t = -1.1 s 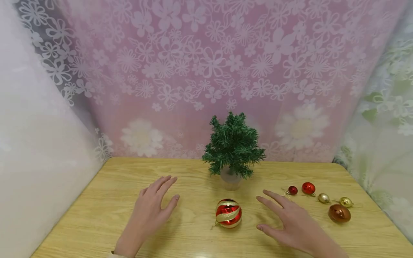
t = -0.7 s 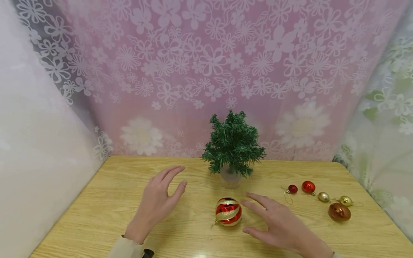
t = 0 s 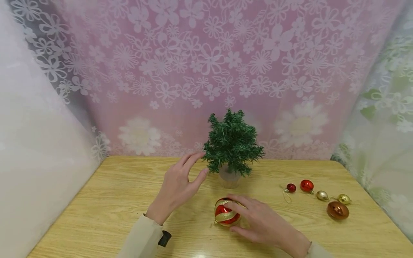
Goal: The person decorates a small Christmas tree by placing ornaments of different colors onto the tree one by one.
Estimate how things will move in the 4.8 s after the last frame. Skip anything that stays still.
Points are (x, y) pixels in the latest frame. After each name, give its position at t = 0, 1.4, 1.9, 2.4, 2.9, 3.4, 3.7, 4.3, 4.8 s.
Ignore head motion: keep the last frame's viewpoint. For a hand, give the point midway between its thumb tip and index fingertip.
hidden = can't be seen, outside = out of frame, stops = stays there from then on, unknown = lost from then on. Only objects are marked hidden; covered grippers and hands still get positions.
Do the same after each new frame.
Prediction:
red and gold striped ball ornament: (227, 212) (243, 214) (250, 210) (259, 200) (265, 190) (265, 184) (264, 182) (257, 183) (255, 186)
left hand: (211, 161) (224, 148) (226, 150) unknown
right hand: (230, 217) (242, 215) (249, 211) (261, 200) (268, 191) (269, 185) (267, 184) (259, 185) (257, 187)

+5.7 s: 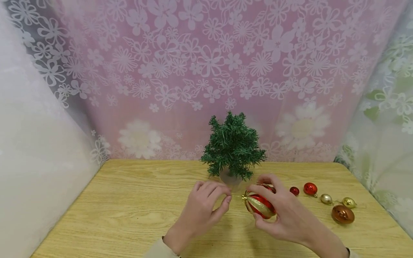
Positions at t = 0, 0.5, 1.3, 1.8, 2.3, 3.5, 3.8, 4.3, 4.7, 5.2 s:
red and gold striped ball ornament: (261, 201) (260, 207) (258, 208) (252, 206) (244, 207) (245, 194) (244, 189) (243, 185) stops
left hand: (234, 195) (236, 195) (239, 199) (237, 196) (239, 194) (242, 173) (242, 167) (241, 163) (239, 163) (240, 167)
right hand: (254, 201) (251, 204) (244, 204) (248, 199) (247, 196) (249, 175) (249, 166) (249, 162) (248, 162) (246, 167)

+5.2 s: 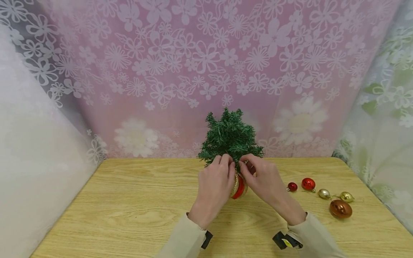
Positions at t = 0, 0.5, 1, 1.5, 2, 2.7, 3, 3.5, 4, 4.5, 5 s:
red and gold striped ball ornament: (236, 185) (234, 185) (203, 175) stops
left hand: (237, 165) (240, 164) (242, 167) (241, 167) (238, 169) (234, 168) (232, 168) (229, 168) (226, 166) (222, 163) (219, 160)
right hand: (243, 164) (254, 171) (277, 173) (299, 175) (311, 179) (326, 182) (329, 183) (335, 193) (335, 205) (336, 211) (334, 206)

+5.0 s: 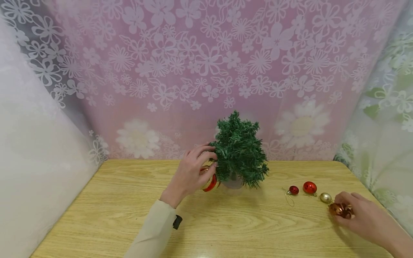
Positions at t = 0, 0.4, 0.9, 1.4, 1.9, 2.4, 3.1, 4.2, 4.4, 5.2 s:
copper-brown ball ornament: (340, 211) (329, 202) (318, 195) (303, 193) (288, 195) (274, 200) (260, 204) (264, 212) (263, 212) (241, 203)
left hand: (221, 162) (221, 161) (216, 169) (221, 182) (235, 194) (240, 200) (246, 204) (242, 202) (242, 201) (240, 194)
right hand: (337, 210) (329, 204) (319, 197) (306, 196) (292, 198) (278, 204) (264, 208) (257, 210) (253, 208) (251, 198)

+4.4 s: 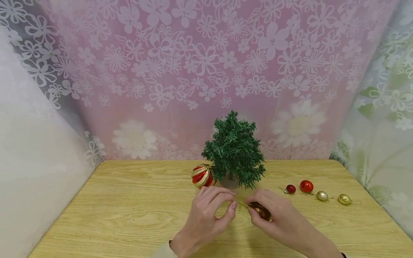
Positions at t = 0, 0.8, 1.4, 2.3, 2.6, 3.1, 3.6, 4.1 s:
copper-brown ball ornament: (260, 211) (237, 203) (238, 191) (241, 188) (242, 189) (240, 188) (241, 188) (233, 188)
left hand: (240, 201) (238, 194) (238, 182) (241, 167) (242, 168) (242, 168) (242, 171) (242, 164)
right hand: (250, 208) (248, 198) (245, 182) (247, 170) (249, 170) (248, 173) (257, 172) (283, 171)

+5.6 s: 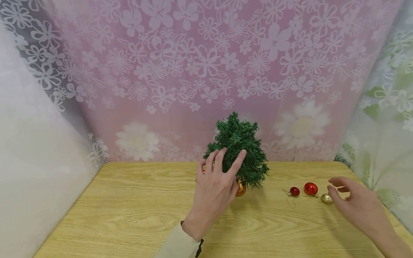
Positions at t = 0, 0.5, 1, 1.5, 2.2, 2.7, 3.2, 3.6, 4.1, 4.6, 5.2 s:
small pale gold ball ornament: (327, 199) (327, 199) (327, 199) (327, 200) (329, 201) (328, 201) (335, 202) (332, 197) (326, 189) (312, 190) (290, 193)
left hand: (244, 164) (242, 165) (237, 164) (231, 164) (222, 161) (225, 163) (224, 163) (220, 161) (218, 160) (222, 159) (227, 171)
right hand: (330, 186) (336, 190) (326, 194) (324, 199) (328, 203) (327, 198) (330, 202) (327, 195) (324, 189) (311, 191) (292, 197)

